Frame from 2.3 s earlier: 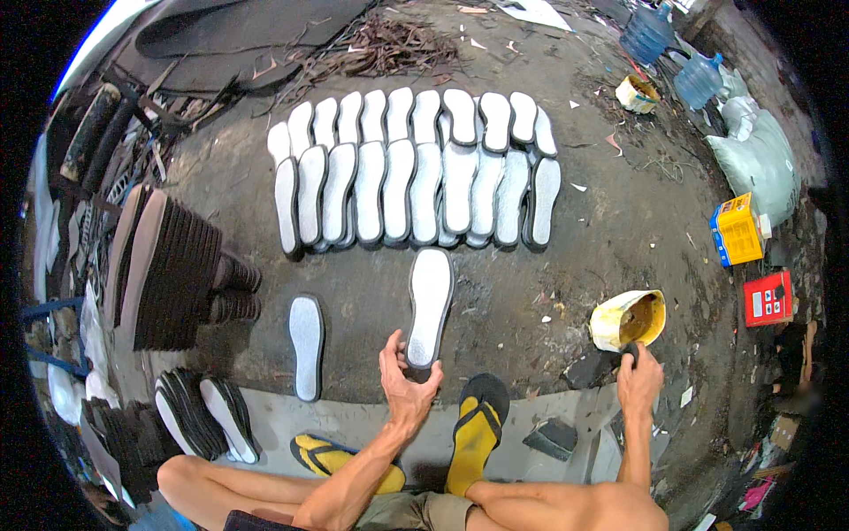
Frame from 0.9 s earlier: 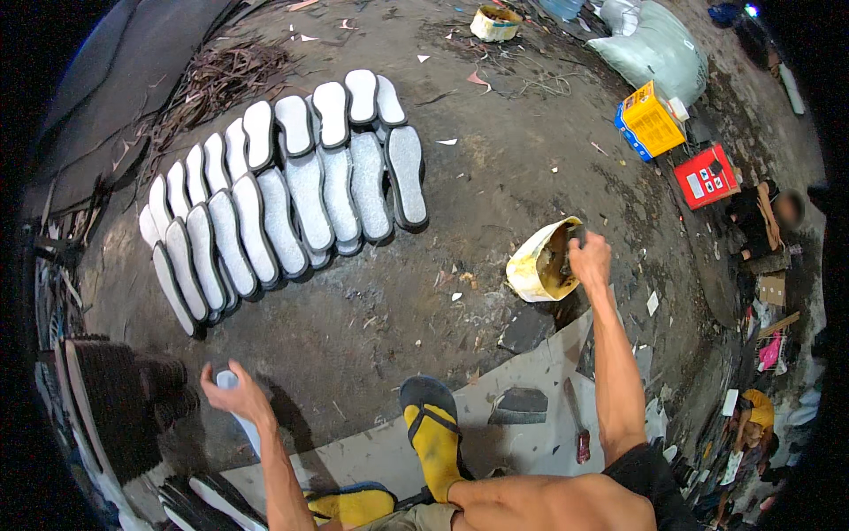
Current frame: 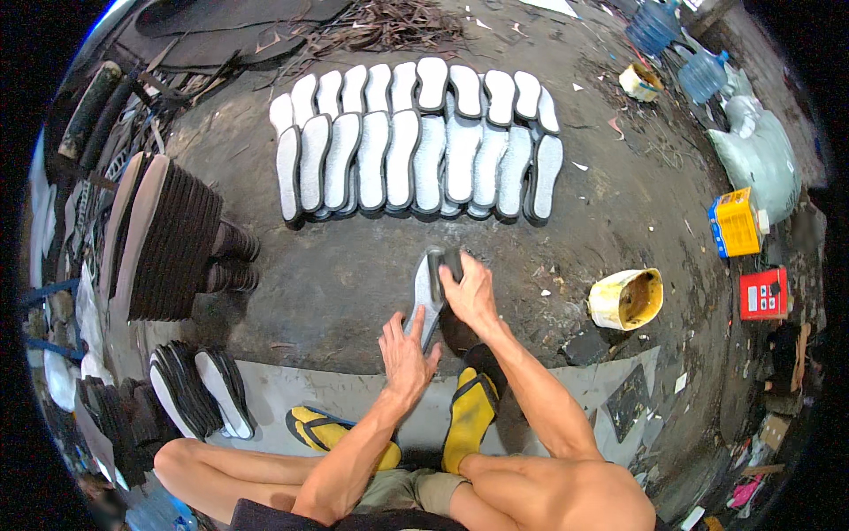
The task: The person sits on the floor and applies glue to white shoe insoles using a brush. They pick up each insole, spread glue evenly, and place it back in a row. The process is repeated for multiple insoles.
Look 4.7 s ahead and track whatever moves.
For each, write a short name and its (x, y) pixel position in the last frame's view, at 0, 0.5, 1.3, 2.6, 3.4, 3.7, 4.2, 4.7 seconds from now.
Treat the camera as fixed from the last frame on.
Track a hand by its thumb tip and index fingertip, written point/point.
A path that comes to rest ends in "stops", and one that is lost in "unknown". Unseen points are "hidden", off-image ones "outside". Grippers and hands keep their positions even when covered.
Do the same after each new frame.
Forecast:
dark flat glue brush: (444, 269) (438, 252) (424, 340) (635, 289) (622, 323) (612, 310) (514, 294) (516, 300)
white black-edged insole: (426, 300) (432, 299) (433, 279) (436, 280) (394, 88) stops
white black-edged insole: (222, 393) (222, 393) (222, 393) (222, 393) (222, 393) (222, 393) (217, 372) (219, 365)
left hand: (435, 347)/(421, 310) (425, 358)/(417, 320) (399, 342)/(405, 307) (434, 340)/(408, 301) (408, 101)/(366, 91) (394, 242)/(368, 233) (242, 378)/(209, 390) (255, 385)/(214, 383)
right hand: (448, 261)/(456, 258) (446, 264)/(427, 249) (433, 333)/(425, 316) (630, 294)/(641, 274) (624, 335)/(631, 316) (614, 321)/(622, 305) (528, 293)/(547, 282) (527, 297)/(542, 294)

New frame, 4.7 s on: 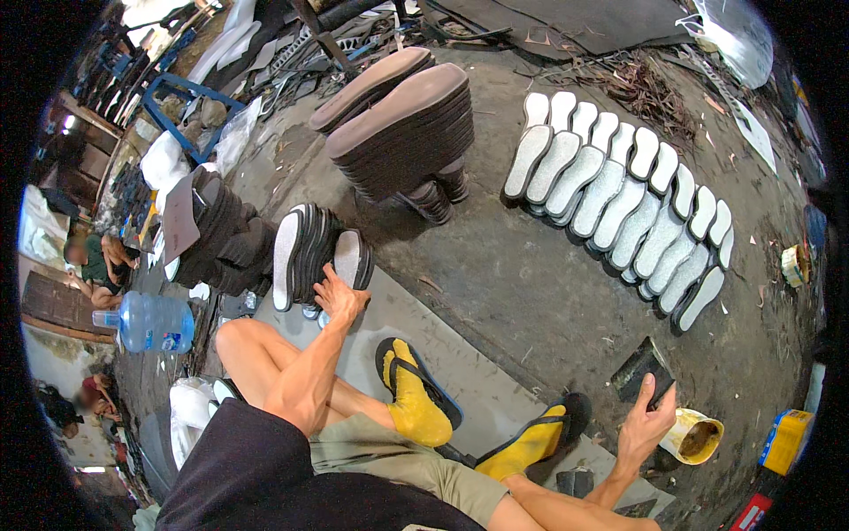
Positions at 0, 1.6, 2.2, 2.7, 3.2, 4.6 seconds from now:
dark flat glue brush: (642, 373) (652, 467) (627, 315) (593, 356) (544, 373) (671, 378)
white black-edged insole: (348, 259) (589, 334) (582, 338) (586, 336) stops
left hand: (365, 297)/(330, 268) (555, 367)/(576, 331) (533, 375)/(555, 345) (536, 374)/(559, 346) (526, 350)/(555, 333) (550, 372)/(561, 331)
right hand: (654, 374)/(658, 381) (679, 463)/(671, 464) (621, 318)/(627, 313) (602, 352)/(608, 335) (552, 377)/(560, 359) (679, 375)/(677, 372)

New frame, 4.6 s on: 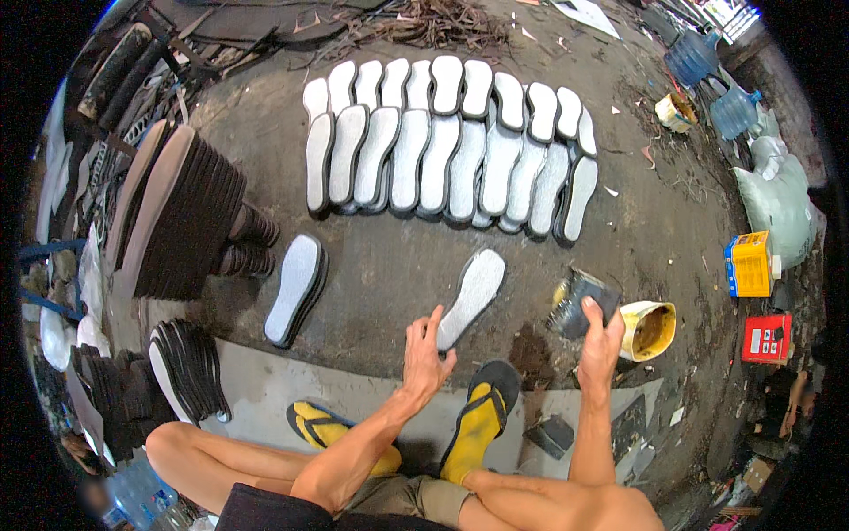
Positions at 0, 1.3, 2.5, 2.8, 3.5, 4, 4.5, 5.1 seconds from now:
dark flat glue brush: (581, 304) (572, 319) (581, 316) (552, 310) (478, 250) (483, 282) (467, 295) (423, 293)
white black-edged insole: (471, 297) (472, 284) (416, 80) stops
white black-edged insole: (293, 288) (293, 288) (293, 288) (294, 277) (446, 305) (447, 304) (448, 288) (446, 292)
left hand: (452, 353)/(438, 311) (460, 346)/(443, 299) (327, 264)/(301, 230) (297, 324)/(269, 295) (436, 366)/(432, 330) (436, 365)/(434, 328) (414, 345)/(423, 313) (433, 349)/(424, 315)
right hand: (588, 299)/(585, 294) (578, 313)/(579, 307) (585, 310)/(587, 307) (558, 304)/(557, 302) (476, 253)/(479, 242) (485, 290)/(473, 268) (468, 307)/(462, 286) (442, 275)/(430, 263)

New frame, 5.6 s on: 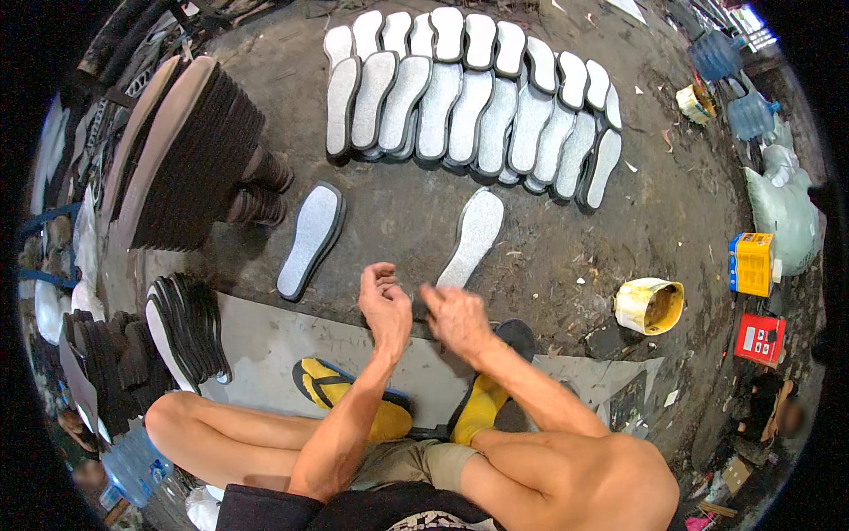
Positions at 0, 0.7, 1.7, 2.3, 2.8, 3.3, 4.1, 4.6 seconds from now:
dark flat glue brush: (426, 307) (649, 334) (671, 312) (619, 331) (504, 234) (506, 243) (505, 224) (486, 223)
white black-edged insole: (471, 242) (476, 238) (418, 30) stops
white black-edged insole: (309, 240) (309, 240) (309, 240) (415, 222) (472, 263) (473, 262) (476, 248) (473, 253)
left hand: (392, 290)/(391, 268) (454, 293)/(439, 249) (328, 188)/(302, 158) (404, 271)/(394, 236) (451, 324)/(454, 285) (451, 324)/(456, 285) (443, 305)/(447, 270) (445, 307)/(437, 270)
right hand: (438, 304)/(432, 282) (651, 336)/(657, 326) (675, 306)/(684, 309) (632, 327)/(627, 317) (502, 234)/(508, 226) (503, 253)/(499, 231) (501, 232)/(505, 219) (487, 233)/(487, 217)

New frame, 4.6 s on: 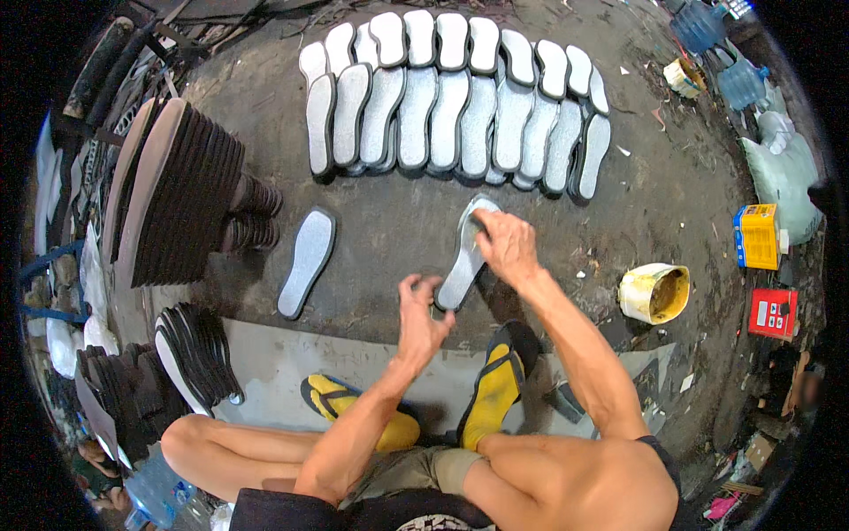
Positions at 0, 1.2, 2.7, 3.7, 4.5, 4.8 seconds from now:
dark flat glue brush: (478, 226) (590, 288) (507, 234) (495, 203) (461, 289) (672, 272)
white black-edged insole: (466, 258) (354, 33) (360, 40) stops
white black-edged insole: (306, 262) (306, 262) (474, 269) (472, 250) stops
left hand: (445, 314)/(433, 277) (370, 57)/(323, 42) (452, 326)/(462, 281) (446, 312)/(441, 273) (388, 290)/(381, 270) (459, 312)/(446, 267)
right hand: (479, 236)/(477, 219) (597, 282)/(597, 278) (506, 242)/(501, 224) (495, 212)/(496, 201) (467, 298)/(470, 284) (662, 278)/(677, 261)

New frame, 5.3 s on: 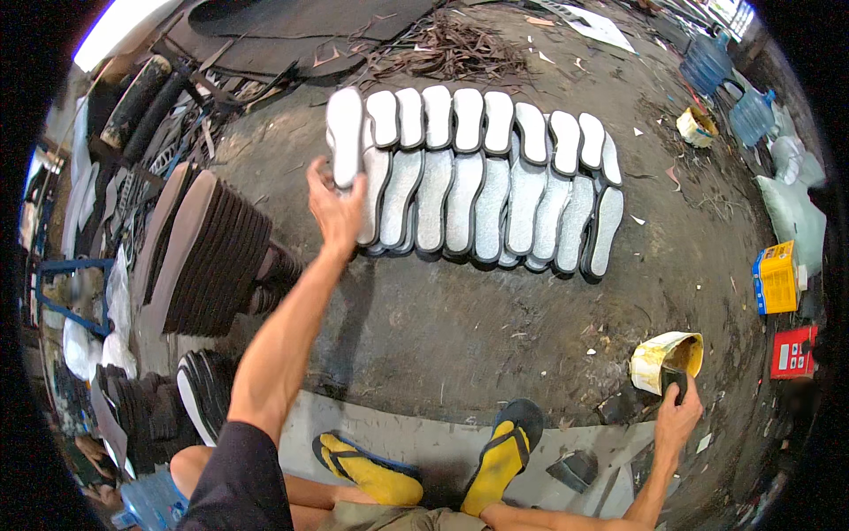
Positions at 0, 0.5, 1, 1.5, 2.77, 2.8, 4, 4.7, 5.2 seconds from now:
dark flat glue brush: (673, 384) (656, 389) (616, 352) (598, 344) (689, 363) (694, 366) (487, 320) (491, 340) (452, 398)
stack of white insoles: (204, 394) (204, 394) (204, 394) (209, 384) (306, 324) (304, 323) (311, 338) stops
left hand: (363, 181)/(324, 164) (360, 166)/(338, 159) (248, 393)/(219, 393) (215, 396)/(205, 414) (309, 362)/(276, 325) (307, 358)/(275, 324) (454, 397)/(455, 361) (456, 391)/(459, 358) (429, 386)/(438, 357)
right hand: (677, 387)/(681, 375) (656, 395)/(660, 382) (622, 353)/(631, 340) (601, 342)/(610, 327) (695, 359)/(702, 353) (698, 358)/(705, 353) (490, 312)/(498, 302) (498, 334)/(494, 317) (464, 388)/(461, 369)

